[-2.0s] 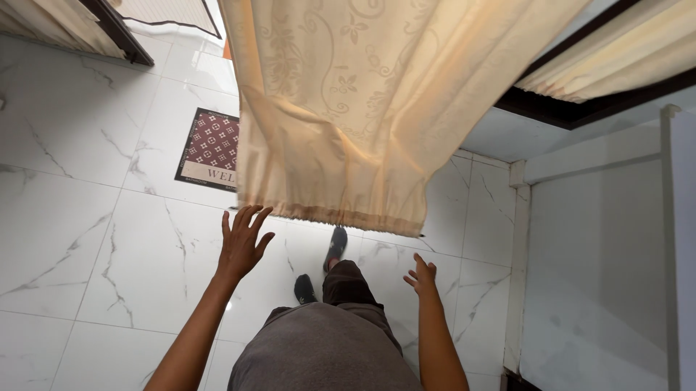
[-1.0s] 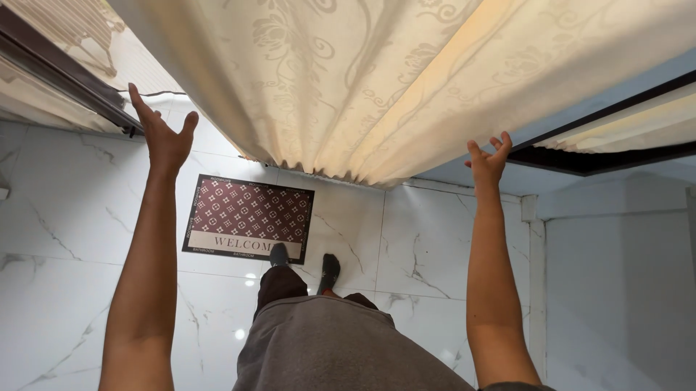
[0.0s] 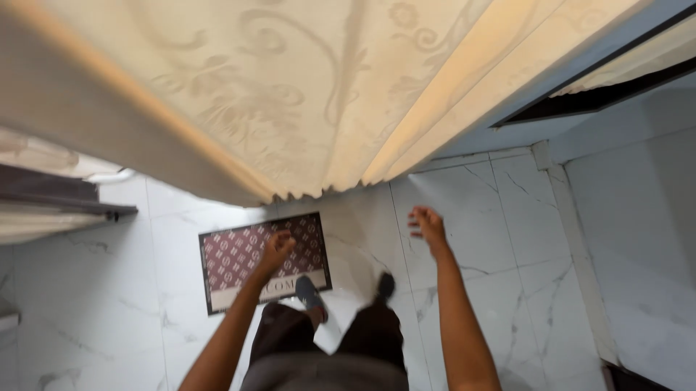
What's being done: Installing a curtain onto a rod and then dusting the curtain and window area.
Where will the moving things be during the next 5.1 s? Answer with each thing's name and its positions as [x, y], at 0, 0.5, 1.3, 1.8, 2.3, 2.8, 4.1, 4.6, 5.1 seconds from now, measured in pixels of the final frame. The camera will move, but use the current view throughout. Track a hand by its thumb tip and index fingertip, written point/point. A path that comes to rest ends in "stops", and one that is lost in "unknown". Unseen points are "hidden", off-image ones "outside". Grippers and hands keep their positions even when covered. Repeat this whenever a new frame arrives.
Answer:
wide cream floral curtain: [326, 92] [326, 92] [328, 117] [316, 128] [317, 131] [321, 129] [317, 133] stops
left hand: [293, 242]/[289, 235] [327, 184]/[322, 185] [324, 174]/[321, 173] [321, 179]/[318, 178] [334, 177]/[319, 177] [334, 176]/[319, 177] [335, 177]/[321, 177] stops
right hand: [416, 210]/[412, 210] [382, 178]/[379, 179] [376, 161]/[373, 160] [359, 165]/[358, 166] [371, 164]/[368, 163] [375, 164]/[370, 164] [359, 169]/[360, 168] [368, 168]/[368, 169] [371, 168]/[371, 168]

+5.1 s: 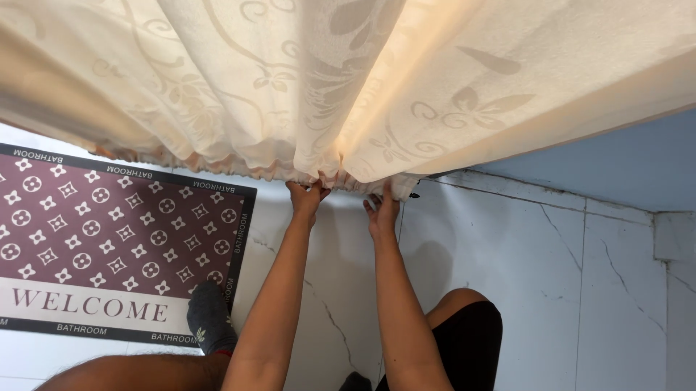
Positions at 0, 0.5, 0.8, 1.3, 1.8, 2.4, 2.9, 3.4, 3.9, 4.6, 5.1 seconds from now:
wide cream floral curtain: [310, 87] [312, 91] [315, 92] [326, 88] [315, 79] [321, 78] [331, 80] [333, 89] [333, 87] [330, 88] [331, 93]
left hand: [320, 178]/[301, 176] [323, 176]/[304, 171] [323, 176]/[304, 172] [329, 178]/[310, 172] [302, 179]/[284, 173] [295, 167]/[277, 164] [303, 160]/[293, 160] [309, 164]/[299, 162] [312, 164]/[304, 162] [333, 182]/[340, 185] [383, 199]/[374, 200]
right hand: [388, 182]/[386, 183] [388, 185]/[377, 185] [384, 185]/[378, 186] [400, 186]/[394, 186] [392, 186]/[387, 186] [417, 175]/[407, 174] [409, 174]/[402, 176] [410, 177]/[398, 180] [406, 175]/[398, 176] [392, 181]/[385, 180] [381, 198]/[379, 192]

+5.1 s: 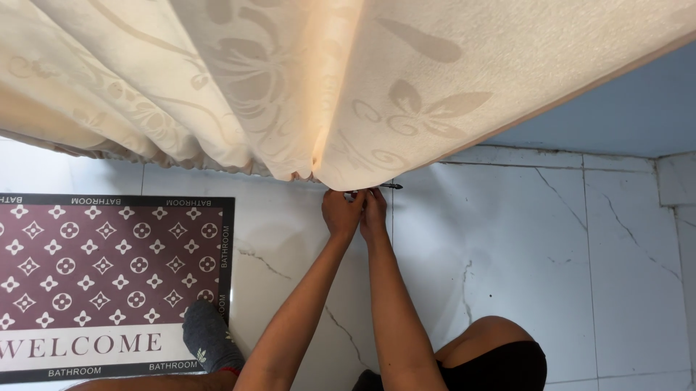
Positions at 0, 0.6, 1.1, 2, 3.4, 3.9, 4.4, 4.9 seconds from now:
wide cream floral curtain: [294, 81] [297, 85] [300, 86] [311, 84] hidden hidden hidden hidden
left hand: [365, 189]/[357, 191] [355, 188]/[351, 191] [363, 192]/[358, 186] [359, 197]/[354, 193] [323, 206]/[327, 199] [340, 234]/[340, 228] [296, 383]/[308, 359] unknown
right hand: [364, 187]/[362, 180] [370, 189]/[365, 179] [367, 185]/[355, 181] [378, 185]/[375, 180] [361, 207]/[364, 196] [341, 237]/[338, 239] outside outside

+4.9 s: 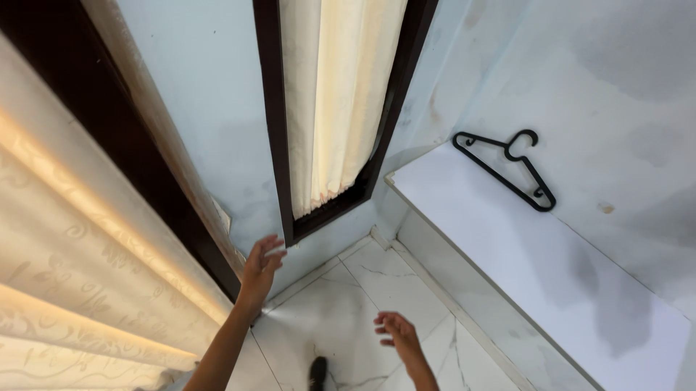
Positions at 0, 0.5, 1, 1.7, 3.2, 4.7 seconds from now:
narrow cream curtain: [337, 98] [337, 98] [316, 34] [299, 55] [363, 150] [369, 203]
thinner dark curtain rod half: hidden hidden hidden hidden [411, 215] [458, 258]
left hand: [278, 254]/[277, 238] [320, 148]/[286, 125] [326, 123]/[289, 110] [332, 146]/[323, 149] [373, 273]/[374, 268] [330, 336]/[326, 338]
right hand: [386, 319]/[378, 320] [396, 169]/[388, 169] [345, 117]/[354, 95] [349, 189]/[345, 160] [446, 234]/[438, 225] [462, 258]/[460, 258]

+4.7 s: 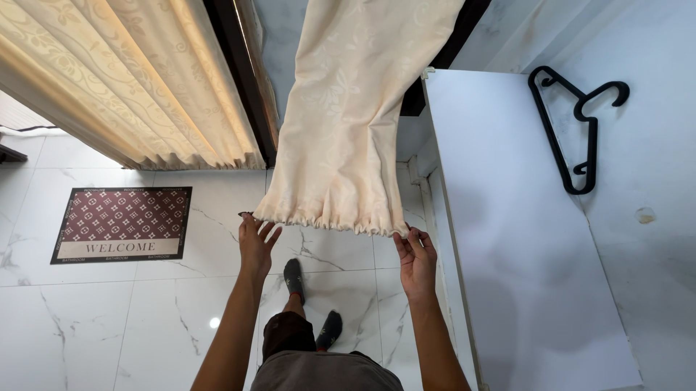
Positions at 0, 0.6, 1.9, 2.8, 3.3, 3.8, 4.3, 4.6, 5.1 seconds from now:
narrow cream curtain: [348, 114] [333, 121] [364, 119] [381, 119] [448, 148] [518, 157] hidden hidden hidden
thicker dark curtain rod half: [246, 215] [162, 227] [245, 203] [284, 204] [277, 192] outside outside outside outside
thinner dark curtain rod half: [411, 229] [482, 242] [413, 268] [409, 290] [465, 388] outside outside outside outside
left hand: [249, 215]/[251, 215] [166, 223]/[175, 219] [248, 203]/[256, 204] [294, 209]/[295, 195] [238, 157]/[242, 145] outside outside outside outside
right hand: [414, 232]/[413, 231] [533, 242]/[521, 240] [367, 242]/[371, 235] [369, 258]/[372, 248] [454, 301]/[462, 293] outside outside outside outside

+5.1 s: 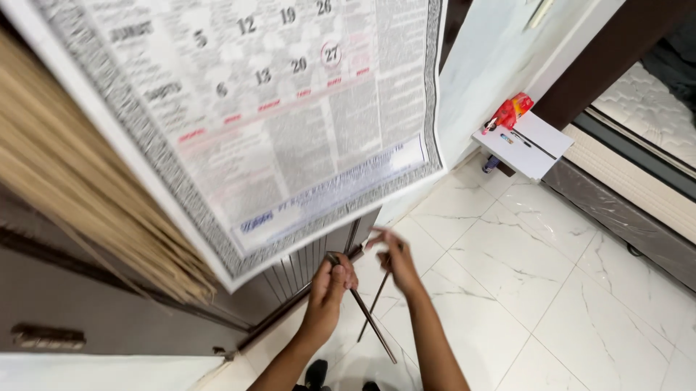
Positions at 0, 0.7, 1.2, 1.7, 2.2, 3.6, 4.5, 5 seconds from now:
thicker dark curtain rod half: [361, 305] [429, 210] [431, 191] [426, 192] [427, 186] [373, 241] outside outside
thinner dark curtain rod half: [374, 304] [431, 192] [429, 145] [496, 73] [454, 138] hidden outside outside
left hand: [340, 266]/[346, 277] [401, 180]/[408, 187] [398, 169]/[407, 176] [391, 170]/[401, 176] [392, 164]/[402, 170] [326, 240]/[339, 238] outside outside
right hand: [388, 230]/[371, 228] [434, 105]/[429, 105] [428, 91]/[433, 85] [513, 54]/[501, 66] [461, 79]/[469, 76] [379, 247]/[366, 246] outside outside

